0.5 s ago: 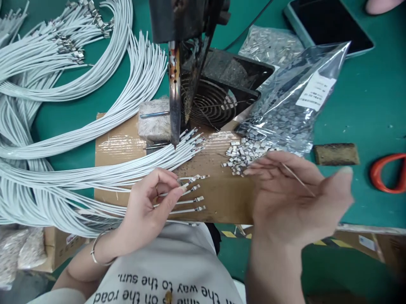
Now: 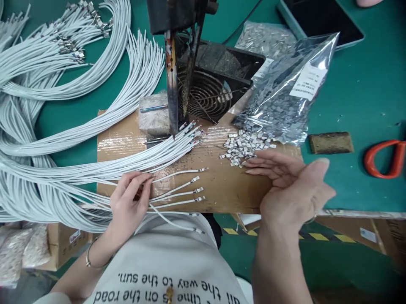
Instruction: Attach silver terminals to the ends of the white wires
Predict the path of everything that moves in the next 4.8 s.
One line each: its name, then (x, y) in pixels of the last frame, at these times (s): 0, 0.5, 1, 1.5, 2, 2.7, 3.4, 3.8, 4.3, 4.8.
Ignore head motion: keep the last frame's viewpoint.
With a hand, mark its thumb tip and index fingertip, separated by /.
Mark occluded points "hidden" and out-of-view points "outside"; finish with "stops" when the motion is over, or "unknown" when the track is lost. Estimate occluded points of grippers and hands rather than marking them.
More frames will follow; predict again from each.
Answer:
white wire: hidden hidden (143, 176) (167, 189) (163, 188) (160, 183) (160, 190) (163, 187) (162, 179) (159, 181)
small bunch of white wires with terminals: (176, 197) (175, 197) (164, 228) hidden hidden hidden hidden hidden hidden hidden
thin solder wire: (292, 187) (292, 207) (280, 209) (286, 208) (247, 205) (228, 201) (230, 204) (233, 202) (210, 207) (224, 198)
small silver terminal: hidden hidden hidden hidden (196, 179) (181, 179) (182, 184) (186, 183) (179, 175) (186, 172)
left hand: (147, 181)/(153, 178) (141, 177)/(146, 177) (136, 203)/(136, 204) (147, 191)/(151, 194) (185, 180)/(183, 190) (180, 176)/(175, 189) (181, 185)/(176, 193) (177, 183)/(177, 187) (178, 173)/(174, 180) (179, 175)/(173, 178)
right hand: (325, 153)/(256, 155) (243, 157)/(242, 161) (234, 163)/(237, 162) (242, 160)/(246, 163) (202, 177)/(198, 176) (187, 180)/(180, 178) (183, 184)/(181, 186) (187, 182)/(185, 181) (182, 178)/(177, 178) (191, 174)/(185, 171)

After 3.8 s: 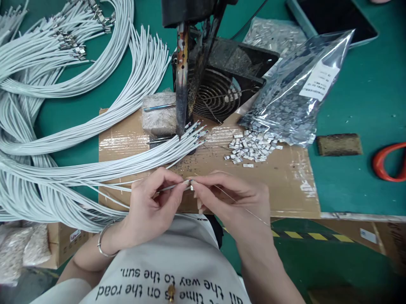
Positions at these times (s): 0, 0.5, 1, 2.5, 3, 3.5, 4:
white wire: (167, 188) (166, 180) stops
thin solder wire: (242, 206) (218, 211) (232, 201) (238, 195) (238, 197) (245, 210) (245, 212)
small silver terminal: (191, 185) (184, 177) (192, 174) (189, 175) stops
left hand: (182, 185)/(181, 188) (184, 175)/(179, 182) (184, 176)/(178, 179) (183, 173)/(180, 180) (183, 172)/(178, 179) (184, 172)/(179, 182) (186, 173)/(179, 182)
right hand: (192, 184)/(191, 184) (187, 180)/(183, 180) (197, 176)/(191, 173) (194, 171)/(194, 170) (194, 170)/(191, 171) (195, 172)/(189, 173) (195, 175)/(190, 174)

